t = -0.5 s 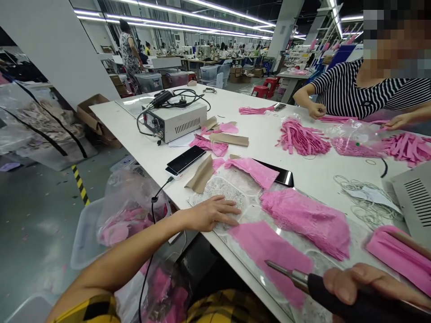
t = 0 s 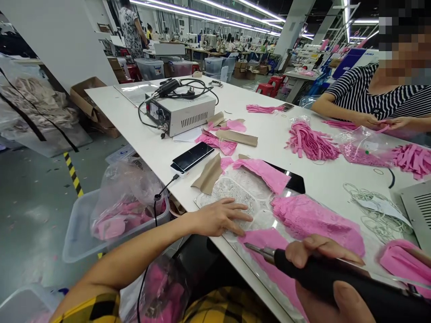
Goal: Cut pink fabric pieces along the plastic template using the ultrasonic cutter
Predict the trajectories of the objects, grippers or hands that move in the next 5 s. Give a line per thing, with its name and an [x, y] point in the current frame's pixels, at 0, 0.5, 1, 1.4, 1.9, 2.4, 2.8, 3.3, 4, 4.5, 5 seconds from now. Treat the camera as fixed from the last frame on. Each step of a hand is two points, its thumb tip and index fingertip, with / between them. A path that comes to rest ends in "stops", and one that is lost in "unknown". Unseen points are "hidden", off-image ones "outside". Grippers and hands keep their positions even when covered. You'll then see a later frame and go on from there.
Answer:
black handheld ultrasonic cutter: [360, 292] [336, 270] [337, 269] outside outside outside outside outside outside outside hidden
left hand: [225, 223]/[243, 237] [225, 225]/[242, 239] [227, 226]/[241, 239] [241, 231]/[255, 236] [262, 243]/[284, 249] [272, 249]/[287, 245] [293, 267]/[302, 261] [319, 288]/[327, 277] [312, 284]/[328, 280] [306, 285]/[322, 281] [314, 287]/[330, 282]
right hand: [342, 281]/[323, 255] [325, 266]/[310, 244] [320, 260]/[311, 249] [406, 271]/[394, 256] outside outside outside outside outside outside outside

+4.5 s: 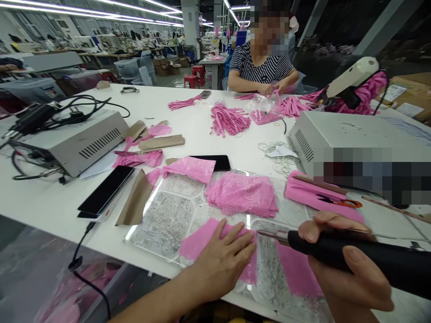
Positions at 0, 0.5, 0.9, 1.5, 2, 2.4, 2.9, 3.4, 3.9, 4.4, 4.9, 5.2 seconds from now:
black handheld ultrasonic cutter: [374, 257] [397, 262] [389, 262] [386, 259] [355, 252] [332, 246] [275, 223] [270, 222] [267, 224] [228, 242] [218, 246] [219, 246]
left hand: [245, 259]/[255, 246] [249, 258]/[258, 244] [249, 258]/[259, 244] [249, 259]/[259, 244] [256, 272]/[254, 244] [203, 255]/[214, 242] [206, 259]/[211, 241] [207, 261]/[211, 241] [181, 275]/[189, 258] [173, 283]/[184, 265] [174, 285]/[184, 267] [175, 286]/[184, 266]
right hand: [346, 244]/[332, 226] [351, 242]/[338, 224] [338, 242]/[327, 225] [331, 238]/[323, 229] unknown

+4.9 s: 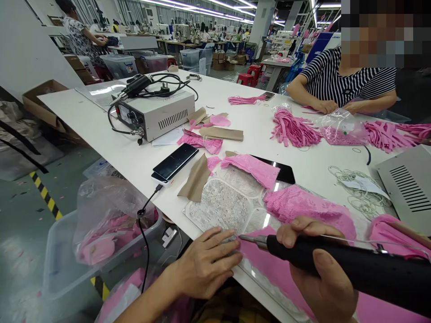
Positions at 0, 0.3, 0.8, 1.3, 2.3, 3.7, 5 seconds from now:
black handheld ultrasonic cutter: [357, 267] [361, 268] [384, 268] [377, 265] [404, 268] outside outside
left hand: [230, 270]/[244, 259] [230, 271]/[243, 258] [234, 269]/[247, 253] [235, 272]/[247, 251] [233, 269]/[245, 250] [250, 257]/[265, 246] [258, 259]/[271, 244]
right hand: [318, 245]/[309, 237] [314, 245]/[308, 241] [345, 243]/[335, 236] [330, 243]/[324, 239] [345, 241]/[340, 236] [420, 261]/[408, 253] outside

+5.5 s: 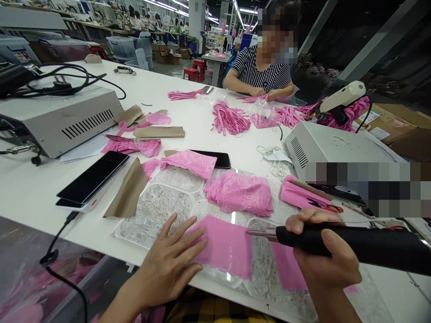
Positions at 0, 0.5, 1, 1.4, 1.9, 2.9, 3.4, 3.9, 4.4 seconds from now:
black handheld ultrasonic cutter: [360, 245] [369, 254] [372, 260] [373, 263] [380, 272] [405, 292] outside outside [425, 261]
left hand: [195, 259]/[209, 243] [233, 302]/[243, 283] [239, 308]/[248, 289] [240, 308]/[249, 290] [242, 316]/[255, 297] [248, 318]/[261, 300] [288, 308]/[293, 283] [292, 297]/[294, 265] [296, 300]/[293, 265]
right hand: [321, 231]/[312, 223] [338, 242]/[326, 232] [342, 249]/[327, 236] [343, 251]/[327, 239] [352, 261]/[332, 247] [355, 277]/[336, 264] [409, 259]/[390, 245] [382, 244]/[372, 234] [369, 239]/[359, 228]

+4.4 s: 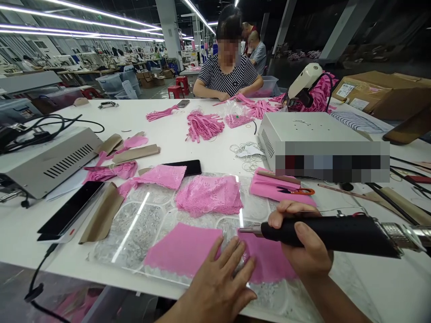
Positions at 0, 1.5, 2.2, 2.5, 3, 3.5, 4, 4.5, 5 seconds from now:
black handheld ultrasonic cutter: [337, 234] [355, 244] [351, 246] [389, 244] [370, 234] [362, 230] [406, 236] [398, 232] outside
left hand: [258, 295]/[257, 260] [252, 313]/[256, 284] [253, 314]/[257, 285] [253, 305]/[258, 280] [248, 265]/[252, 245] [247, 264]/[252, 245] [249, 263]/[252, 244] [246, 261]/[252, 243] [277, 264]/[277, 244]
right hand: [296, 221]/[289, 212] [316, 237]/[304, 229] [312, 244]/[300, 239] [350, 229]/[336, 225] [322, 219]/[317, 215] [318, 216]/[313, 215] [357, 220]/[350, 216] [344, 216]/[341, 216] [376, 220]/[368, 216]

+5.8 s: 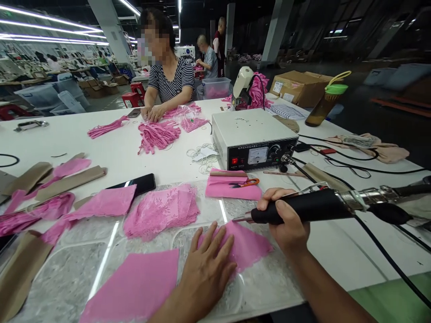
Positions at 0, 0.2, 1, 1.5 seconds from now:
black handheld ultrasonic cutter: [317, 206] [326, 207] [333, 220] [345, 221]
left hand: [233, 259]/[234, 237] [231, 259]/[235, 238] [232, 266]/[238, 244] [231, 265]/[238, 244]
right hand: [277, 200]/[275, 201] [286, 201]/[283, 199] [299, 212]/[294, 209] [307, 212]/[302, 208]

